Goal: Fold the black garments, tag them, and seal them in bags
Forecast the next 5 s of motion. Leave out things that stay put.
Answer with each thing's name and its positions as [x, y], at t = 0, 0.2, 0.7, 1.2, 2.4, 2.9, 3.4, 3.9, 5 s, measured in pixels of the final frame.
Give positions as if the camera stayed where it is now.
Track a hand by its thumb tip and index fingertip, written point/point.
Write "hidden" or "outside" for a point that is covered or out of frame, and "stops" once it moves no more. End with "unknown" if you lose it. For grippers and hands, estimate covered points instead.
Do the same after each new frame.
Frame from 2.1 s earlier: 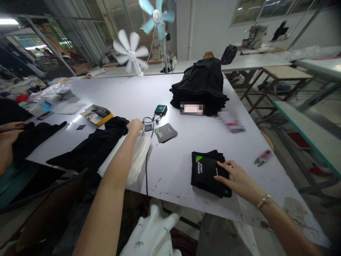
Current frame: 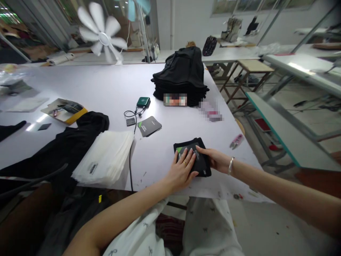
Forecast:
folded black garment with printed card: [193, 157] [193, 157] [195, 161] [197, 166] [194, 187] [187, 171] [223, 168] [216, 186] [186, 200]
frosted plastic zip bag: [105, 156] [105, 156] [105, 156] [107, 153] [185, 169] [171, 152] [160, 157] [158, 157] [167, 162]
small black label: [196, 156] [195, 156] [193, 158] [197, 163] hidden hidden [223, 169] [216, 185] hidden
right hand: [196, 148]/[193, 151] [193, 152]/[191, 149] [193, 161]/[191, 153] [197, 164]/[197, 158] [211, 186]/[192, 183] [204, 169]/[184, 160] [225, 170]/[223, 163] [217, 182]/[215, 177] [194, 205]/[181, 196]

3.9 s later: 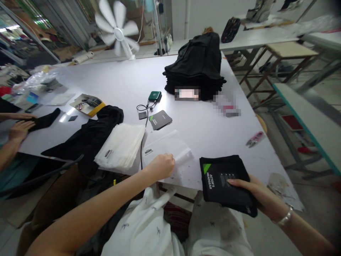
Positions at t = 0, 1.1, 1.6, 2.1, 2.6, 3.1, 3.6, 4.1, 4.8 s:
folded black garment with printed card: [226, 183] [194, 192] [204, 199] [200, 197] [209, 213] [211, 189] [221, 182] [201, 176] [201, 160]
frosted plastic zip bag: [168, 150] [176, 155] [174, 156] [180, 162] [152, 177] [166, 158] [163, 156] [173, 155] [172, 159]
small black label: [226, 181] hidden hidden [202, 192] [213, 208] [211, 188] [221, 180] [202, 173] [202, 158]
left hand: [172, 166]/[170, 166] [181, 170]/[182, 171] [165, 146]/[168, 146] [160, 190]/[174, 170] [163, 150]/[161, 155] [185, 155]/[177, 151] [177, 158]/[175, 158] [183, 167]/[185, 167] [183, 167]/[180, 164]
right hand: [227, 179]/[226, 174] [201, 197]/[189, 188] [207, 204]/[193, 193] [203, 199]/[191, 190] [218, 214]/[199, 197] [214, 187]/[207, 177] [223, 179]/[218, 171] [209, 173]/[204, 164] [203, 159]/[202, 150]

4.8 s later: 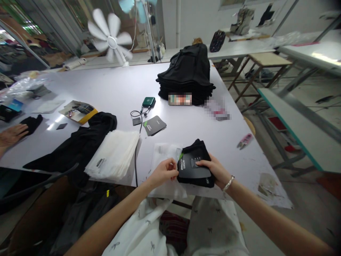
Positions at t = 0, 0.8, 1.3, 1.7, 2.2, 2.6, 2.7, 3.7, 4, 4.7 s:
folded black garment with printed card: [195, 164] [188, 169] [189, 156] [188, 155] [186, 165] [184, 173] [182, 177] [192, 142] [186, 172] [176, 171]
frosted plastic zip bag: [167, 165] [168, 163] [170, 151] [171, 149] [169, 173] [170, 177] [169, 176] [189, 142] [183, 173] [173, 174]
small black label: [196, 162] [189, 165] [192, 154] [191, 152] [187, 162] hidden hidden hidden hidden hidden
left hand: [178, 173]/[175, 170] [184, 169]/[182, 170] [181, 170]/[176, 183] [176, 168]/[176, 176] [180, 147]/[180, 146] [181, 147]/[178, 154] [185, 147]/[182, 154] [195, 169]/[192, 180] [186, 156]/[187, 158] [173, 143]/[174, 152]
right hand: [197, 163]/[196, 155] [187, 167]/[186, 162] [188, 157]/[190, 152] [187, 154]/[189, 151] [187, 165]/[186, 157] [185, 176]/[180, 166] [182, 179]/[178, 168] [195, 143]/[194, 143] [190, 174]/[186, 163] [178, 177]/[176, 157]

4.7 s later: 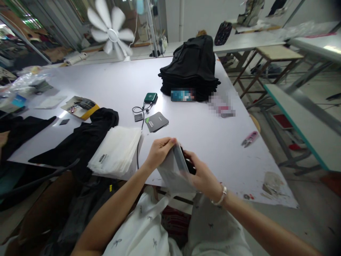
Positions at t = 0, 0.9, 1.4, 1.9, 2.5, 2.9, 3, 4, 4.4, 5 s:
folded black garment with printed card: [178, 169] [187, 166] [186, 171] [187, 176] [188, 176] [186, 173] [187, 173] [189, 176] [180, 169] [189, 164]
frosted plastic zip bag: [175, 171] [187, 169] [185, 173] [186, 177] [187, 177] [185, 174] [186, 174] [188, 178] [179, 170] [189, 167]
left hand: [176, 140]/[177, 149] [174, 143]/[180, 144] [182, 151]/[183, 153] [185, 156]/[186, 157] [183, 154]/[183, 155] [178, 149]/[179, 151] [177, 148]/[178, 150] [178, 146]/[179, 149] [164, 140]/[166, 144] [164, 139]/[166, 143]
right hand: [181, 174]/[179, 154] [195, 150]/[194, 153] [191, 154]/[192, 159] [199, 160]/[202, 166] [207, 166]/[209, 172] [202, 161]/[203, 165] [202, 160]/[202, 164] [181, 145]/[179, 146] [193, 158]/[194, 160] [211, 153]/[207, 151]

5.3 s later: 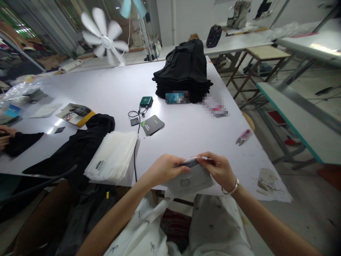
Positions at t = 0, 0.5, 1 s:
frosted plastic zip bag: [188, 180] [187, 184] [185, 187]
left hand: [186, 167]/[189, 166] [190, 175]/[184, 177] [192, 182]/[191, 177]
right hand: [199, 158]/[197, 159] [193, 170]/[194, 170] [198, 178]/[197, 174]

